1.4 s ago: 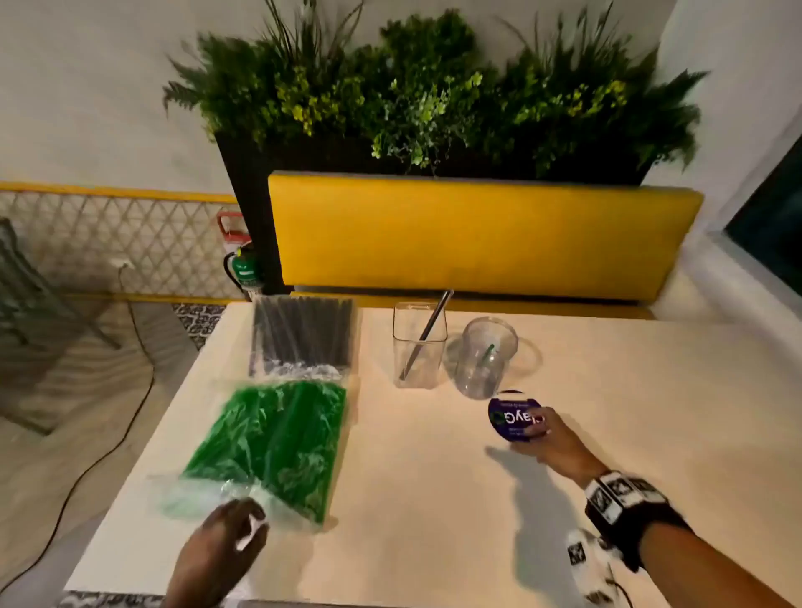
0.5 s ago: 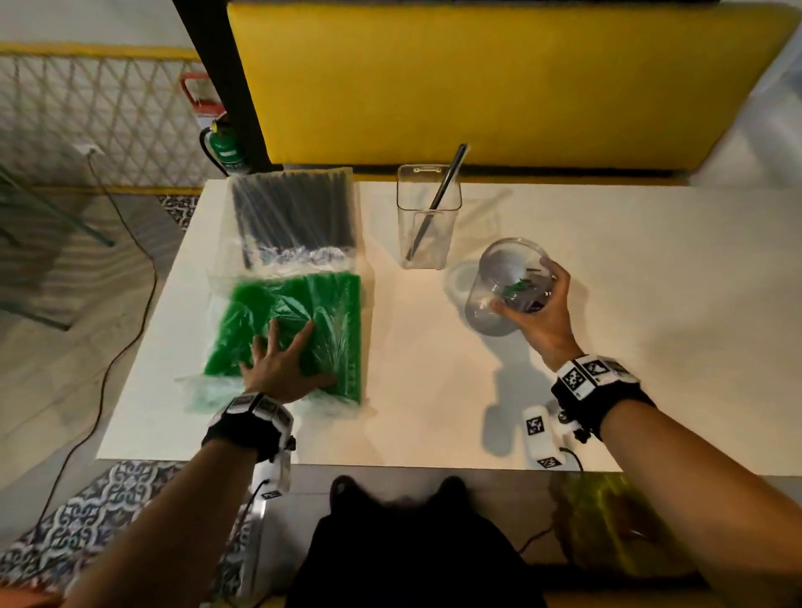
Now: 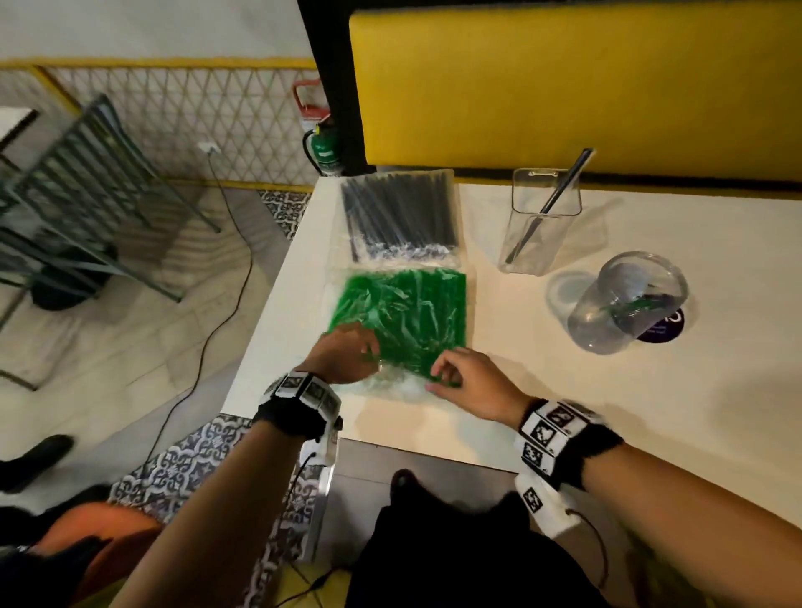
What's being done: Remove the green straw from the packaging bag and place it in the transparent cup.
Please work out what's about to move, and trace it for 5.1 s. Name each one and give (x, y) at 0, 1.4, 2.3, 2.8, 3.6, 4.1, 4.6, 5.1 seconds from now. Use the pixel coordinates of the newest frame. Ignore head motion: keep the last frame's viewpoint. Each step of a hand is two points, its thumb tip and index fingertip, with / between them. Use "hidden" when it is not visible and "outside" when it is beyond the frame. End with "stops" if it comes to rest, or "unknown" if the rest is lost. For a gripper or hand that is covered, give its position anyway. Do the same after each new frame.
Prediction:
clear plastic bag of green straws: (401, 323) (453, 301) (487, 312) (478, 292) (504, 296) (474, 292) (471, 319) (446, 346)
left hand: (372, 365)/(376, 351) (435, 238)/(448, 261) (479, 266)/(495, 248) (436, 243)/(452, 239) (486, 234)/(487, 245) (461, 220)/(482, 240) (468, 282)/(495, 206) (474, 320)/(502, 240)
right hand: (426, 387)/(436, 377) (482, 258)/(483, 245) (508, 254)/(485, 227) (530, 260)/(514, 253) (556, 263)/(548, 271) (531, 292)/(537, 240) (507, 267)/(496, 262) (477, 312)/(485, 295)

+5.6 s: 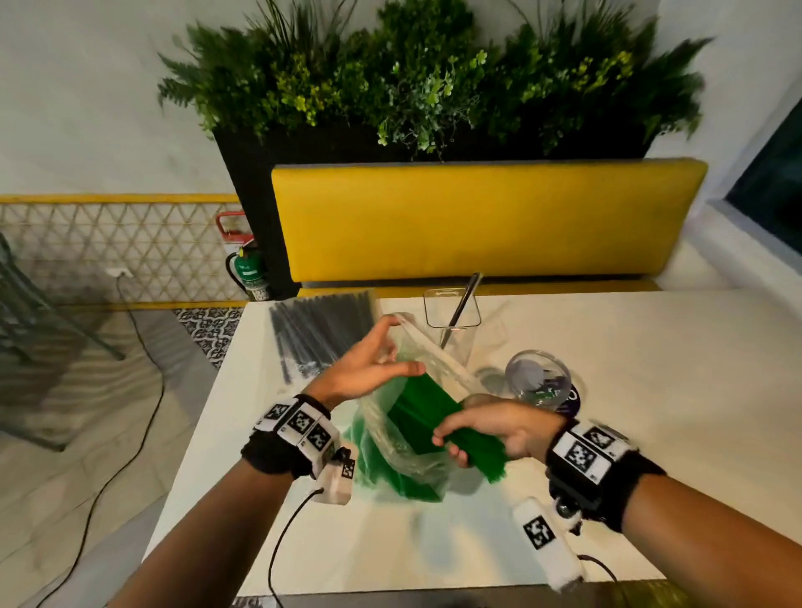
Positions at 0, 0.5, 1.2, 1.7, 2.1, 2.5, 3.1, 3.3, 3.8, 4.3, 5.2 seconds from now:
clear plastic bag of green straws: (399, 432) (417, 412) (425, 418) (428, 418) (433, 420) (424, 423) (427, 424) (428, 426) (403, 418) (387, 435) (413, 435)
bunch of green straws: (454, 424) (566, 291) (551, 321) (556, 353) (564, 353) (558, 356) (532, 371) stops
left hand: (426, 365)/(415, 324) (408, 302)/(410, 314) (414, 322)/(418, 319) (424, 325)/(422, 316) (434, 331)/(429, 321) (422, 341)/(426, 333) (426, 344)/(429, 335) (425, 351)/(441, 330) (430, 337)/(428, 323) (427, 345)/(427, 332) (444, 346)/(442, 334)
right hand: (433, 441)/(436, 440) (557, 336)/(549, 305) (520, 352)/(531, 332) (533, 342)/(550, 331) (553, 292)/(575, 310) (557, 282)/(573, 300) (620, 270)/(588, 297) (529, 315)/(516, 333) (416, 416)/(429, 407) (406, 424)/(427, 411) (443, 440)/(452, 445)

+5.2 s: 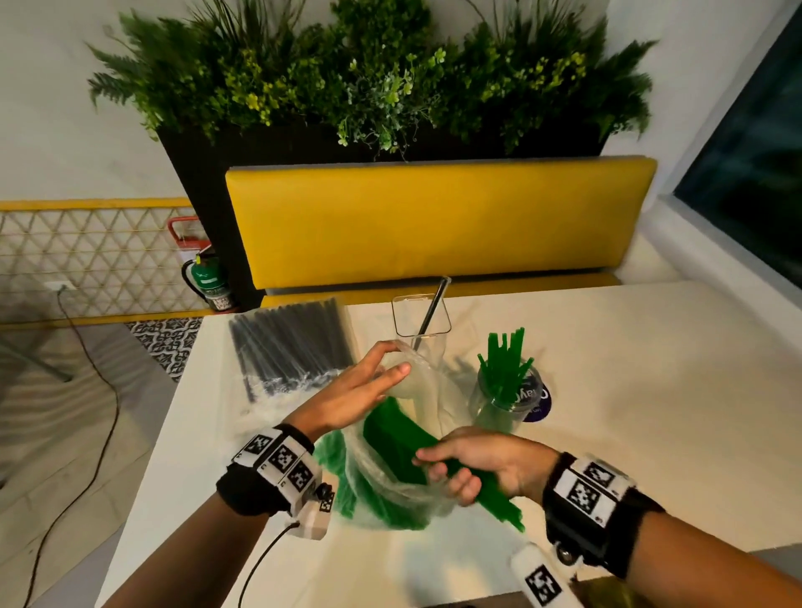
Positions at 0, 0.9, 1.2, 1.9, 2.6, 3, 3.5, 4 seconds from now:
clear plastic bag of green straws: (386, 458) (409, 446) (413, 446) (411, 442) (407, 447) (376, 459) (357, 468) (366, 461)
bunch of green straws: (445, 466) (566, 310) (551, 326) (525, 359) hidden hidden hidden hidden
left hand: (414, 362)/(412, 347) (402, 346)/(413, 346) (409, 347)/(415, 344) (414, 356)/(416, 345) (404, 370)/(417, 342) (387, 379)/(409, 343) (385, 397)/(404, 356) (389, 391)/(411, 351)
right hand: (418, 459)/(427, 464) (531, 319)/(536, 315) (521, 321)/(532, 316) (547, 315)/(537, 311) (534, 333)/(518, 341) (380, 432)/(367, 434) (375, 420)/(383, 423) (365, 406)/(361, 396)

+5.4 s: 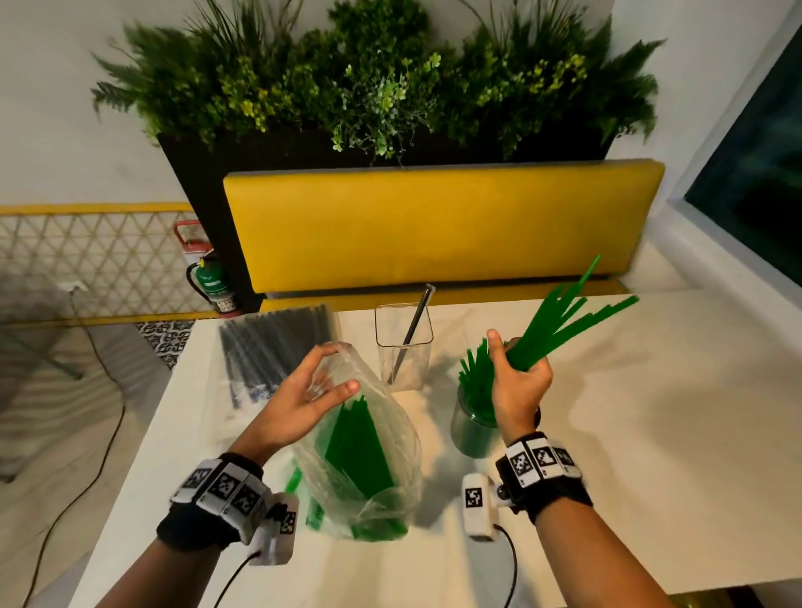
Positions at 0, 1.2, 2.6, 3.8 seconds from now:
bunch of green straws: (536, 341) (512, 339) (509, 363) hidden
single green straw: hidden (579, 308) (643, 324) (569, 281)
left hand: (360, 381)/(350, 353) (358, 392)/(350, 350) (360, 383)/(354, 350) (373, 389)/(369, 353)
right hand: (494, 336)/(502, 346) (469, 334)/(495, 313) (535, 309)/(535, 311) (564, 307)/(534, 342)

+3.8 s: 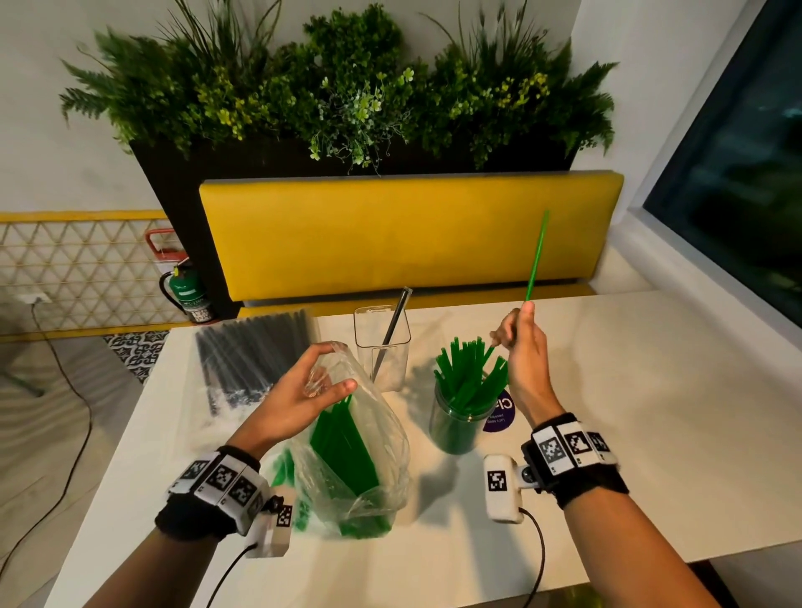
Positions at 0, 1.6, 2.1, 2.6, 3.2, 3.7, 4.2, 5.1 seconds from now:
clear plastic bag of green straws: (348, 451) (387, 467) (397, 486) (406, 504) (396, 491) (382, 473) (374, 467) (335, 470)
single green straw: (533, 278) outside hidden hidden (600, 538) (502, 379) hidden hidden
left hand: (351, 384)/(347, 351) (419, 399)/(416, 371) unknown
right hand: (529, 302)/(503, 336) (633, 402)/(619, 397) outside outside (724, 472)/(682, 493) (539, 323)/(523, 340) (413, 395)/(401, 406) (365, 434)/(376, 429)

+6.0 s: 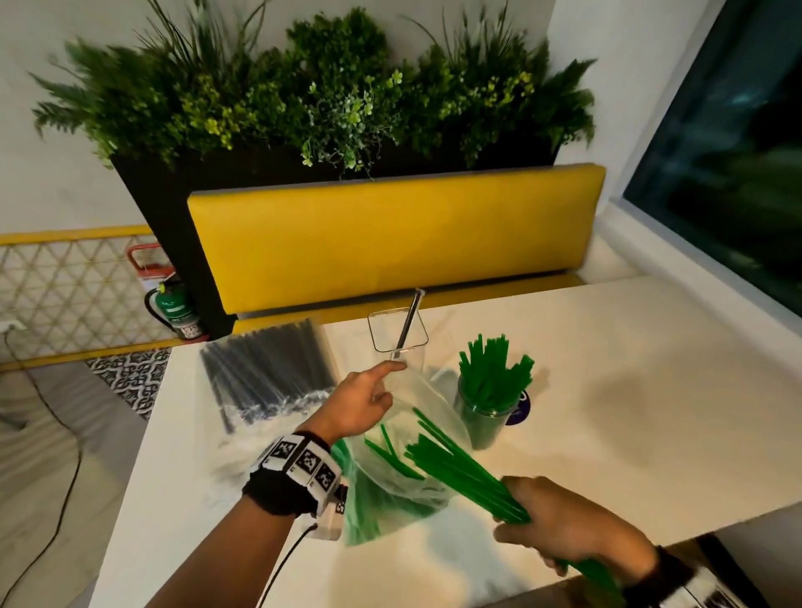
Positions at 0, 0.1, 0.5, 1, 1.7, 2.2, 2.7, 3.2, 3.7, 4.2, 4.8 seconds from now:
clear plastic bag of green straws: (391, 466) (393, 463) (405, 459) (410, 461) (408, 458) (408, 458) (407, 457) (409, 458) (411, 458) (415, 460) (427, 450)
bunch of green straws: (499, 499) (523, 499) (649, 380) (572, 335) (543, 323) (518, 326) (512, 331) (508, 345) hidden hidden hidden
single green straw: hidden hidden hidden hidden (559, 363) (559, 363) (559, 363) (559, 363) (559, 363) (559, 363) (534, 367)
left hand: (390, 391)/(409, 360) (389, 391)/(407, 360) (398, 394)/(413, 364) (395, 405)/(416, 375) (394, 400)/(412, 372) (396, 400)/(414, 373) (397, 397)/(415, 372) (399, 397)/(415, 373) (402, 395)/(419, 372) (412, 393)/(429, 375) (415, 383)/(420, 366)
right hand: (490, 530)/(503, 517) (518, 540)/(530, 517) (610, 439)/(614, 430) (543, 341)/(544, 354) (517, 322)/(518, 324) (494, 327)/(499, 322) (477, 330)/(504, 317) (488, 319)/(508, 308) (509, 328)/(496, 327) (472, 348)/(467, 322) (519, 384)/(507, 372)

